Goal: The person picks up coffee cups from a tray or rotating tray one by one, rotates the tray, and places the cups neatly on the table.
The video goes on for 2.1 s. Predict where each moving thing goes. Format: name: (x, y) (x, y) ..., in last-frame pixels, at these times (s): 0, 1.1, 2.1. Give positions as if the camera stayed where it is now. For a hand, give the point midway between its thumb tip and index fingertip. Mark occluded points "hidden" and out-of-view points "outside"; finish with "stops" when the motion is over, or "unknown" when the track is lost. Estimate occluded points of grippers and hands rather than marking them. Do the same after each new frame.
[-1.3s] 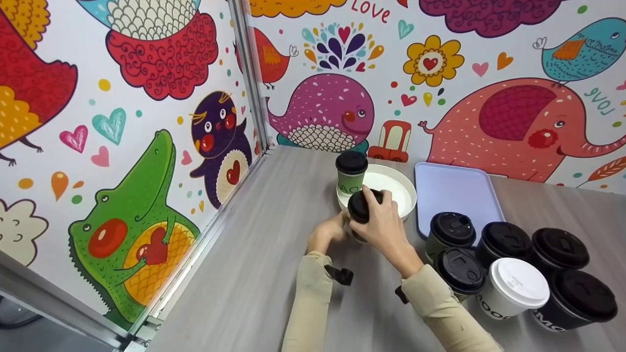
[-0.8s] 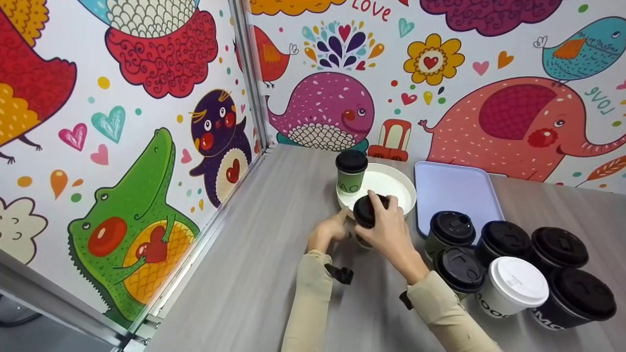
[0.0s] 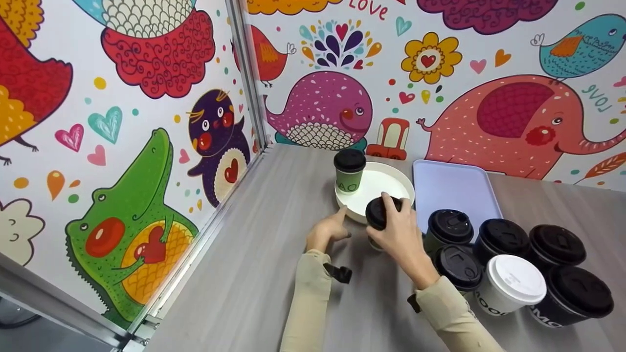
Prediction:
green coffee cup with black lid: (382, 221) (399, 224) (401, 225)
right hand: (376, 214) (393, 217) (395, 219)

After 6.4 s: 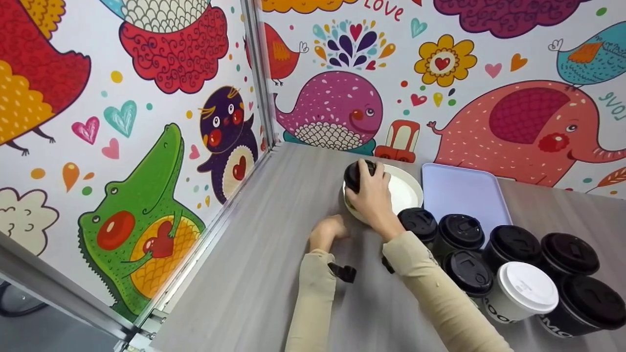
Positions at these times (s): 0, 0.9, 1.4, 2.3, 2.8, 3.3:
green coffee cup with black lid: (359, 183) (356, 207) (365, 226) (401, 268) (407, 269) hidden
right hand: (353, 177) (350, 201) (358, 221) (392, 263) (398, 264) unknown

